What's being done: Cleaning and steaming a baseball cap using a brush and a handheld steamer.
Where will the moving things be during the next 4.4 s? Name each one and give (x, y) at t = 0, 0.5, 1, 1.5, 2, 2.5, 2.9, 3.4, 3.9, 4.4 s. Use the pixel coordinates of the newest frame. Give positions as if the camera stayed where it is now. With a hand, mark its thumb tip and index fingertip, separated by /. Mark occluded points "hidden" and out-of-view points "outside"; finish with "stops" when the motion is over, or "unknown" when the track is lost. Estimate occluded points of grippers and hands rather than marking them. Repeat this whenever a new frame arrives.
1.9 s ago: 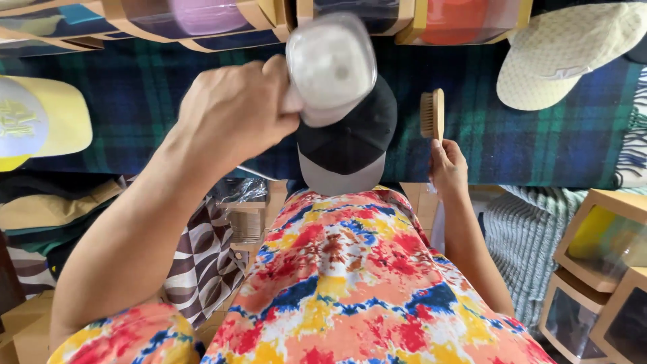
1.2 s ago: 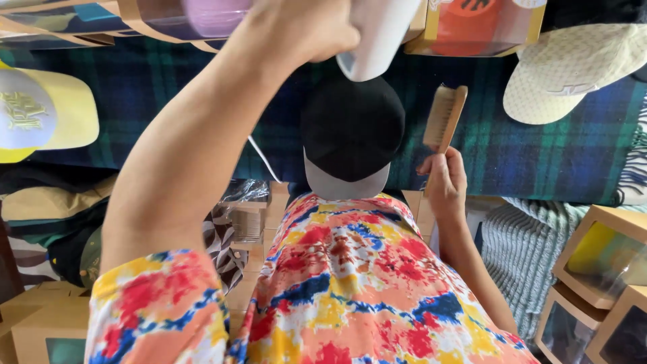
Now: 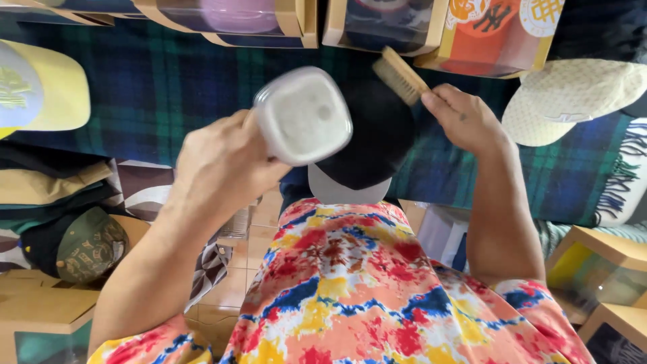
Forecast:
white handheld steamer: (302, 115) (450, 56) (448, 110) (301, 75) (389, 96) (381, 66) (333, 102) (252, 103) (256, 130) (244, 114)
wooden brush: (403, 79) (427, 130) (403, 134) (374, 139) (438, 123) (439, 124) (420, 108) (395, 105) (330, 75) (428, 71)
left hand: (290, 151)/(265, 132) (393, 67)/(395, 59) (388, 108)/(392, 106) (282, 113)/(272, 89) (348, 131)/(328, 111) (335, 94)/(332, 66) (303, 140)/(285, 117) (248, 134)/(249, 130) (253, 155)/(253, 159) (238, 141)/(243, 137)
right hand: (425, 102)/(425, 110) (437, 144)/(428, 157) (466, 139)/(460, 158) (403, 164)/(407, 153) (443, 140)/(435, 155) (445, 156)/(434, 161) (425, 143)/(419, 145) (410, 138)/(413, 138) (337, 72)/(373, 77) (448, 85)/(462, 92)

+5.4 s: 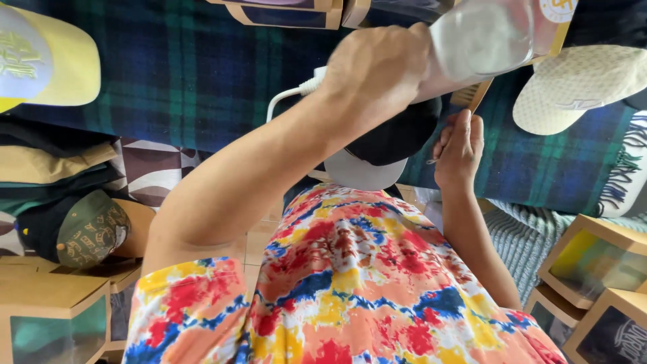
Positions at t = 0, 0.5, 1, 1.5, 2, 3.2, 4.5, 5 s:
white handheld steamer: (470, 51) (482, 62) (486, 77) (415, 30) (325, 98) (295, 140) (366, 160) (313, 178)
wooden brush: (472, 96) (467, 89) (462, 82) (458, 76) (421, 55) (418, 53) (423, 81) (424, 77)
left hand: (405, 64)/(405, 54) (415, 74)/(418, 63) (426, 86)/(421, 72) (384, 46)/(382, 13) (313, 140)/(296, 132) (302, 163)/(295, 140) (329, 184)/(330, 171) (300, 189)/(294, 173)
right hand: (466, 113)/(448, 125) (449, 106)/(447, 126) (438, 116)/(434, 120) (445, 107)/(443, 123) (418, 87)/(429, 77) (410, 83)/(430, 88) (411, 86)/(426, 77) (414, 86)/(431, 84)

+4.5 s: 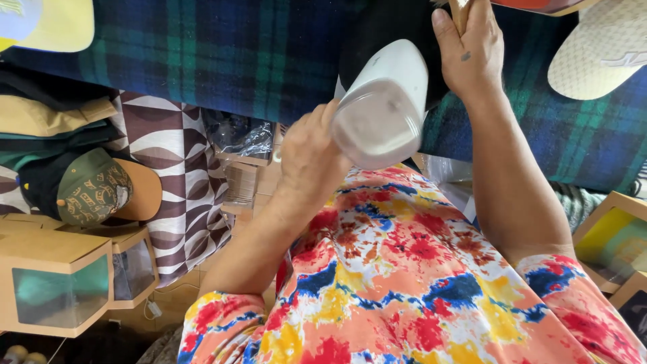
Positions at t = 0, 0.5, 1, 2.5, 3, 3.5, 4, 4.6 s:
white handheld steamer: (382, 104) (322, 136) (373, 99) (252, 57) (343, 1) outside (582, 17) (505, 37)
wooden brush: (456, 10) (456, 6) outside (353, 5) outside (504, 84) (555, 85) (527, 76)
left hand: (338, 133)/(341, 115) (307, 146)/(302, 129) (337, 134)/(332, 107) (254, 86)/(247, 85) (325, 44)/(313, 19) outside outside/(500, 2) (446, 34)/(436, 15)
right hand: (441, 15)/(459, 6) (445, 17)/(464, 16) (442, 17)/(463, 13) (376, 10)/outside (511, 20)/(531, 53) (497, 101)/(483, 122) (530, 103)/(508, 119) (502, 106)/(493, 136)

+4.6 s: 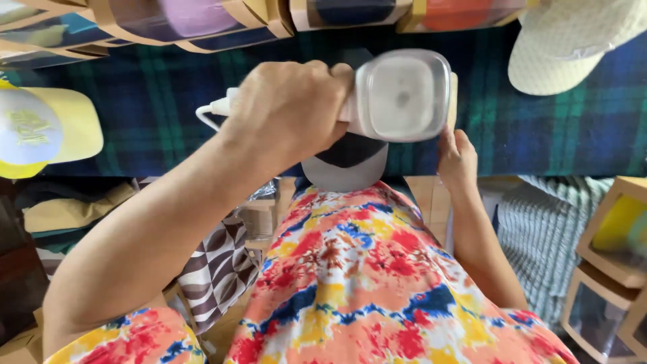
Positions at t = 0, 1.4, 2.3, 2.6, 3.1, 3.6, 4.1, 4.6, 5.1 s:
white handheld steamer: (397, 97) (479, 23) (372, 136) (494, 120) (433, 102) (429, 123) (454, 76) (449, 99) (432, 19)
wooden brush: (452, 105) (441, 97) (449, 61) stops
left hand: (345, 107)/(333, 92) (426, 30)/(428, 29) (348, 217)/(363, 202) (444, 198)/(448, 160) (326, 94)/(324, 68) (327, 91)/(324, 65) stops
right hand: (450, 126)/(449, 155) (442, 118)/(440, 136) (397, 209)/(398, 183) (449, 148)/(439, 158) (434, 150)/(444, 139) (433, 164)/(456, 138) (452, 106)/(453, 111) (450, 123)/(445, 124) (445, 44)/(454, 60)

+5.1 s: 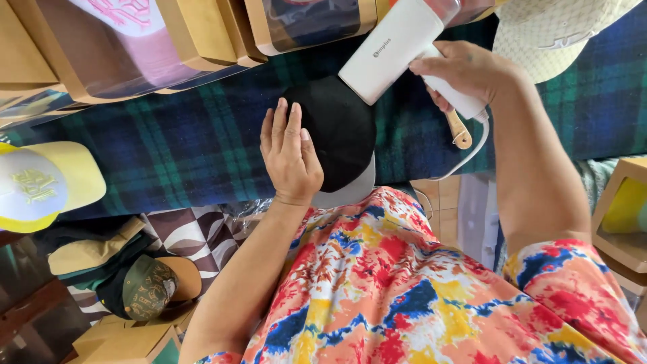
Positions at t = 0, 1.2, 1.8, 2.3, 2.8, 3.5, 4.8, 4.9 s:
white handheld steamer: (399, 45) (398, 123) (388, 118) (391, 130) (412, 51) (429, 115) (398, 151) (405, 122)
left hand: (301, 132)/(298, 106) (294, 106)/(293, 84) (289, 106)/(290, 84) (289, 107)/(289, 86) (290, 106)/(289, 87) (289, 105)/(290, 86) stops
right hand: (415, 69)/(427, 81) (402, 173)/(422, 155) (399, 170)/(422, 151) (400, 176)/(425, 156) (423, 79)/(433, 81) (422, 160)/(430, 167) (391, 190)/(416, 179) (399, 162)/(420, 140)

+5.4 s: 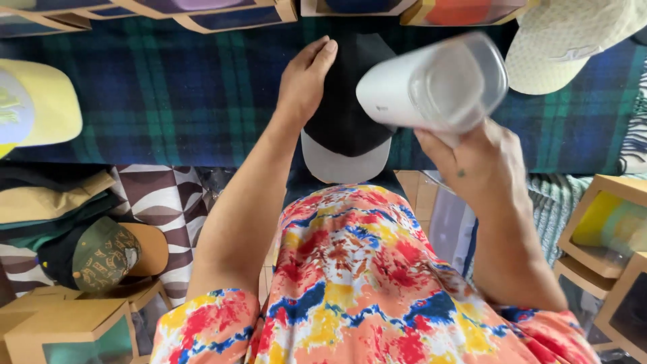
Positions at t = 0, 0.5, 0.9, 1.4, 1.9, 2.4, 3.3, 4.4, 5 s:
white handheld steamer: (433, 86) (455, 51) (503, 111) (307, 69) outside (261, 139) (275, 149) (266, 152) (273, 160)
wooden brush: (484, 54) (484, 54) (484, 54) (484, 54) (462, 80) (392, 61) (408, 17) (411, 65) (439, 98)
left hand: (332, 43)/(330, 38) (331, 42)/(329, 38) (314, 62)/(311, 51) (332, 136)/(321, 102) (378, 55)/(362, 26) (263, 176)/(258, 149) (287, 196)/(297, 174) (279, 194)/(298, 181) (289, 200)/(301, 184)
right hand: (424, 136)/(450, 126) (456, 82)/(461, 91) (475, 145)/(465, 141) (399, 134)/(401, 114) (463, 117)/(468, 110) (438, 97)/(439, 101) (426, 84)/(430, 87) (421, 114)/(413, 114) (429, 133)/(415, 144)

